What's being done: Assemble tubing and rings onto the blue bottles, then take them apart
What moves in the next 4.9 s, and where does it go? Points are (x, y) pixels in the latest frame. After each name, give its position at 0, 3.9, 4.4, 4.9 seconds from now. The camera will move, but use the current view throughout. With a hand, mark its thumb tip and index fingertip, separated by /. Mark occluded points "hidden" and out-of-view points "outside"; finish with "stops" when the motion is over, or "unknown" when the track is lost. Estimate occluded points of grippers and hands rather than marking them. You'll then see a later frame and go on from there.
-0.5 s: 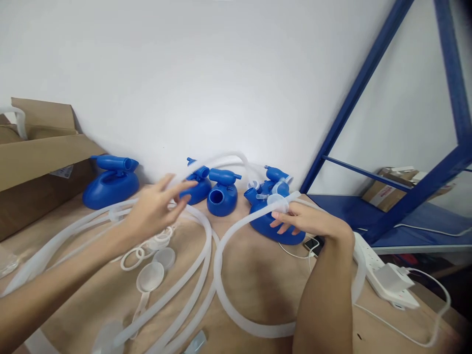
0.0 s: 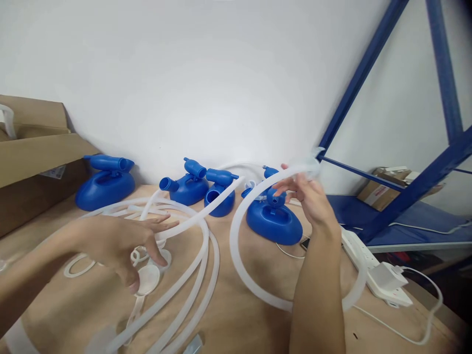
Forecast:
translucent corrugated tube with cap: (235, 234) (220, 220) (215, 231) (209, 242)
translucent corrugated tube with cap: (240, 167) (240, 167) (240, 167) (168, 165)
left hand: (141, 278)/(159, 257) (2, 322)/(36, 283) unknown
right hand: (295, 169)/(278, 175) (147, 205)/(142, 202) (189, 244)/(171, 231) (194, 152)/(181, 155)

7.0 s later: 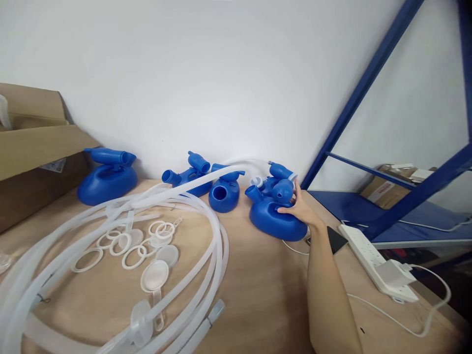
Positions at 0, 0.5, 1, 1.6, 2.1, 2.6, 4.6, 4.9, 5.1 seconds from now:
translucent corrugated tube with cap: (203, 180) (203, 180) (203, 180) (203, 180) (203, 180) (203, 180) (108, 153) (110, 141) (119, 135)
blue bottle with spout attachment: (277, 218) (278, 218) (306, 223) (259, 213) (239, 205) (239, 201) (240, 192) stops
blue bottle with white neck ring: (268, 186) (268, 186) (268, 186) (268, 186) (268, 186) (276, 189) (272, 203) stops
blue spout attachment: (280, 171) (280, 171) (280, 171) (280, 171) (280, 171) (281, 170) (288, 179) (288, 181) (290, 182)
blue bottle with spout attachment: (223, 195) (223, 195) (223, 195) (225, 189) (216, 183) (212, 184) stops
white plastic ring insert: hidden hidden (293, 177) (293, 177) (293, 177) (293, 176) (301, 185) (301, 188) (302, 190)
right hand: (275, 209)/(291, 180) (277, 205)/(289, 180) (300, 204)/(317, 180) (247, 191)/(273, 167) (236, 190)/(259, 174) (259, 180)/(268, 171) (268, 185)/(265, 182) (267, 186)/(263, 183) (270, 189)/(265, 186)

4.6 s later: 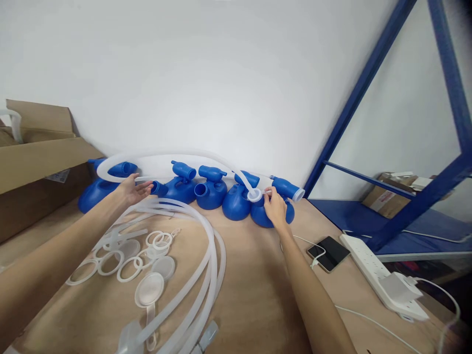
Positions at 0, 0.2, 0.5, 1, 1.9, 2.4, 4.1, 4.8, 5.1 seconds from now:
translucent corrugated tube with cap: (111, 164) (113, 153) (122, 148) (146, 195) (140, 237) (127, 236) hidden hidden (212, 285)
blue spout attachment: (286, 188) (286, 189) (288, 191) (290, 195) (290, 193) (293, 195) (284, 195) (285, 192) (291, 201)
white plastic ring insert: (299, 195) (299, 197) (300, 199) (298, 205) (304, 204) (307, 203) (294, 205) (300, 199) (308, 209)
left hand: (141, 171)/(145, 175) (143, 151)/(146, 154) (160, 128)/(160, 125) (188, 121)/(190, 134) (171, 197)/(170, 193) (174, 197)/(171, 189) unknown
right hand: (266, 194)/(264, 191) (265, 195)/(262, 192) (268, 198)/(264, 194) (269, 205)/(261, 199) (286, 191)/(297, 179) (290, 201)/(298, 193) (277, 207)/(284, 209) (285, 194)/(289, 189) (292, 203)/(293, 194)

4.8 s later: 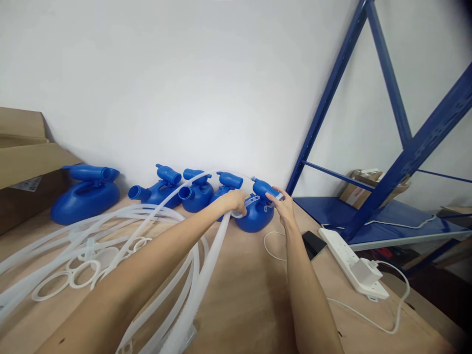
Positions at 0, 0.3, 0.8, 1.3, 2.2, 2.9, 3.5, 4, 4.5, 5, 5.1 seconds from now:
translucent corrugated tube with cap: hidden (194, 286) (194, 286) (193, 296) (198, 289) (207, 289) (226, 281) (232, 287) (235, 286) (243, 286) (236, 287)
blue spout attachment: (265, 191) (270, 199) (282, 175) (242, 175) (248, 188) (273, 177) (254, 184) (241, 190) stops
white plastic ring insert: (279, 197) (285, 205) (305, 186) (266, 198) (283, 202) (308, 188) (269, 193) (255, 194) stops
right hand: (266, 193)/(270, 188) (271, 201)/(273, 193) (280, 186)/(291, 168) (247, 194)/(247, 175) (253, 206)/(256, 186) (274, 191)/(295, 163) (264, 186)/(266, 186) (248, 191)/(250, 191) stops

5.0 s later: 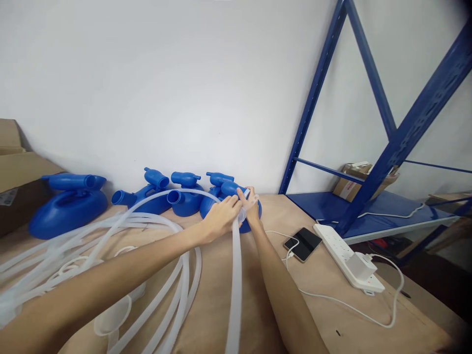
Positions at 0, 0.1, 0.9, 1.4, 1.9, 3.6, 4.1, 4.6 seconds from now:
translucent corrugated tube with cap: (237, 290) (229, 291) (198, 285) (203, 290) (176, 274) (223, 242) (185, 261) (197, 269)
left hand: (237, 219)/(239, 209) (231, 219)/(233, 208) (201, 202)/(204, 194) (201, 193)/(205, 184) (164, 131)/(158, 124) (124, 58)/(115, 71) (110, 186)/(99, 183) (112, 216)/(118, 194)

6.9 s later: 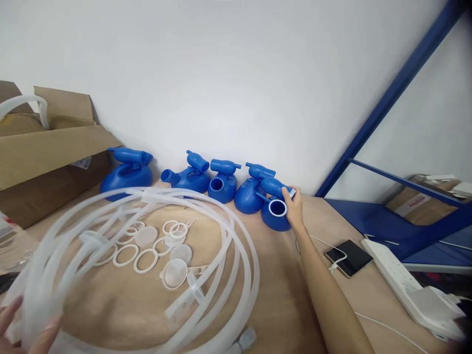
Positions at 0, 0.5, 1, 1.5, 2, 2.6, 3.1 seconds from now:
blue spout attachment: (274, 187) (277, 185) (241, 195) (183, 210) (150, 212) (141, 201) (157, 180)
white plastic ring insert: (292, 193) (296, 188) (274, 186) (208, 197) (172, 210) (177, 201) (178, 258)
small translucent cap with tab: hidden hidden (277, 185) (214, 198) (190, 239) stops
right hand: (283, 188)/(286, 189) (290, 181)/(291, 183) (253, 189)/(274, 186) (202, 188)/(198, 191) (167, 242)/(174, 210) (179, 219)/(192, 221) (269, 193)/(273, 186)

